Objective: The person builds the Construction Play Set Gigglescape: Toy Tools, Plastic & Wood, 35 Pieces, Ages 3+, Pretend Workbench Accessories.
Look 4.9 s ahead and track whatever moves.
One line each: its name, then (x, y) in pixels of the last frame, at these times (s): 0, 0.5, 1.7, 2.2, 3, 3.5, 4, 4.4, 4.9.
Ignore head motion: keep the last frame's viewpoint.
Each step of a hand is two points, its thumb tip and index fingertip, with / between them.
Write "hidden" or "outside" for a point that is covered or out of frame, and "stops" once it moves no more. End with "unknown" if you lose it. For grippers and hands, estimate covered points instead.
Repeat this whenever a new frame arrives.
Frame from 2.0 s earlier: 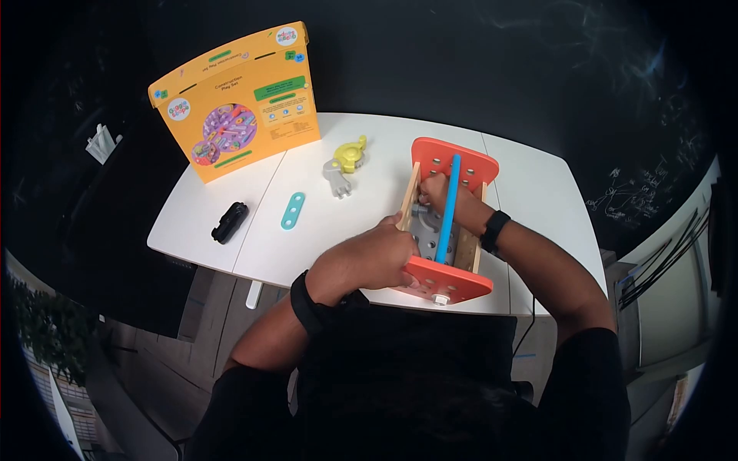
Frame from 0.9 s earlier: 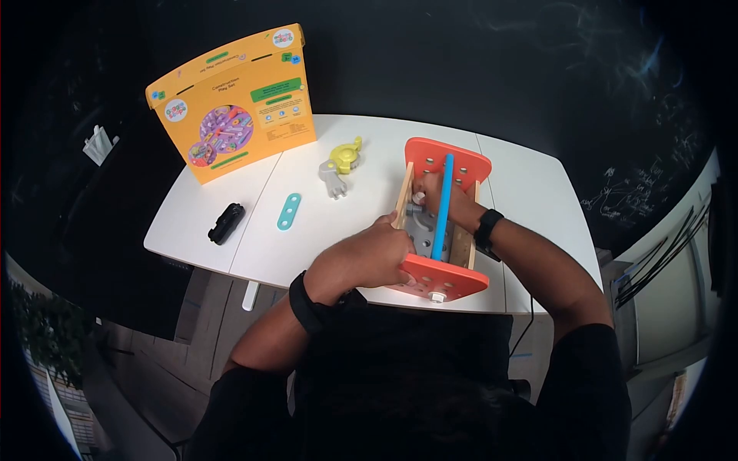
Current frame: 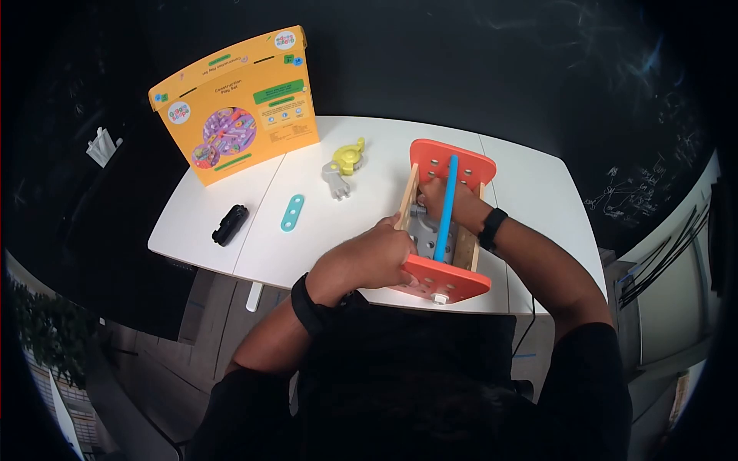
wooden toy toolbox with orange ends and blue handle: (443, 225) (441, 225) (442, 224) (442, 225) (444, 223) (459, 197) (463, 153) (486, 178) (473, 188)
white plastic nut: (421, 199) (420, 200) (421, 199) (421, 201) (427, 199) (452, 143) hidden hidden hidden
left hand: (408, 277)/(407, 271) (409, 278)/(409, 271) (407, 276)/(410, 271) (409, 281)/(407, 269) (413, 278)/(413, 251) (421, 286)/(413, 193) (419, 191)/(406, 126) (419, 190)/(434, 139) (451, 202)/(427, 147)
right hand: (428, 202)/(429, 195) (425, 202)/(428, 192) (420, 196)/(422, 195) (426, 199)/(425, 197) (450, 204)/(444, 203) (485, 123)/(481, 149) (531, 159)/(528, 179) (557, 194)/(542, 164) (528, 185)/(510, 163)

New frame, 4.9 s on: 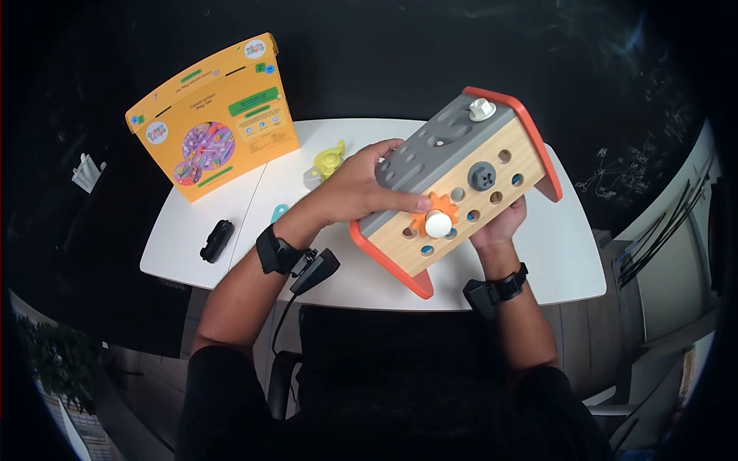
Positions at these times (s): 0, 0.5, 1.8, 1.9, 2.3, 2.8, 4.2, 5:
wooden toy toolbox with orange ends and blue handle: (457, 184) (435, 192) (423, 203) stops
teal three-hole strip: (279, 214) (279, 214) (279, 214) (279, 214) (280, 219) (302, 198) (409, 209) (409, 209)
yellow and gray toy circular saw: (326, 165) (326, 165) (326, 165) (326, 165) (326, 165) (326, 165) (323, 131) (396, 144)
left hand: (429, 205)/(404, 147) (415, 224)/(396, 143) (450, 226)/(404, 163) (450, 202)/(401, 156) (291, 208)/(268, 204) (304, 213)/(289, 207) (322, 154)/(311, 145) (379, 164)/(367, 136)
right hand: (513, 177)/(493, 155) (475, 178)/(446, 170) (474, 203)/(451, 190) (475, 202)/(456, 190) (505, 202)/(497, 200) (525, 195)/(518, 194) (442, 166)/(448, 166) (436, 168)/(446, 168)

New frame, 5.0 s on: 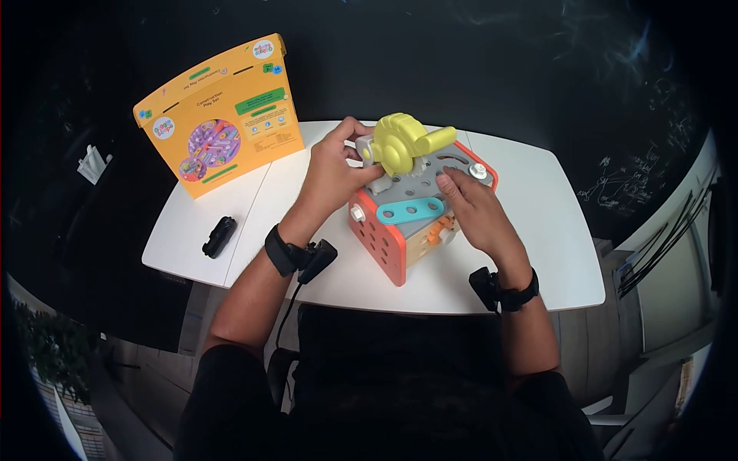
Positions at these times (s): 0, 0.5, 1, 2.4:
yellow and gray toy circular saw: (398, 146) (407, 162) (407, 178) (407, 163)
left hand: (382, 166)/(370, 138) (379, 176)/(377, 143) (356, 193)/(377, 139) (364, 194)/(378, 138)
right hand: (437, 171)/(447, 172) (483, 173)/(471, 133) (492, 219)/(459, 193) (494, 207)/(472, 144)

